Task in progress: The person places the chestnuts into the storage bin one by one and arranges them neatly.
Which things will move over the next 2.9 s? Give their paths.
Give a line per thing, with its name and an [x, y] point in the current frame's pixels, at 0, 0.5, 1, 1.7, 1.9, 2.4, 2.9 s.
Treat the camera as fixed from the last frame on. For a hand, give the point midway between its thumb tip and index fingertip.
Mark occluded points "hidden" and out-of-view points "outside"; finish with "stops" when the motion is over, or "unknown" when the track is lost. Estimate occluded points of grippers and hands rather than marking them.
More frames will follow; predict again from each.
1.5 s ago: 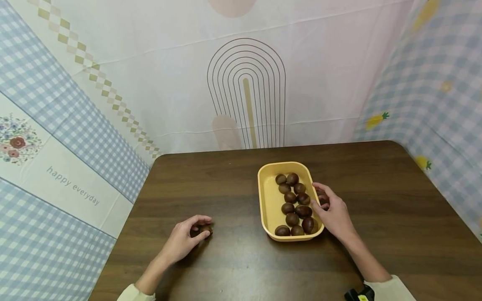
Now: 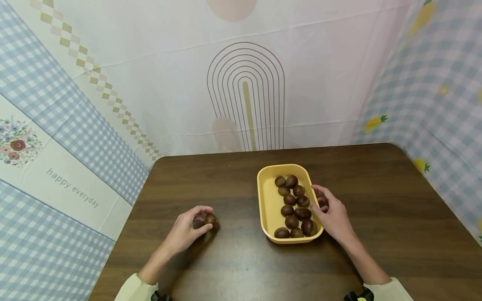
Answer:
brown chestnut: [211, 220] [227, 209] [247, 206] [274, 209] [277, 211] [280, 217] [280, 220]
left hand: [214, 218] [232, 208] [251, 206] [278, 209] [282, 210] [285, 217] [285, 219]

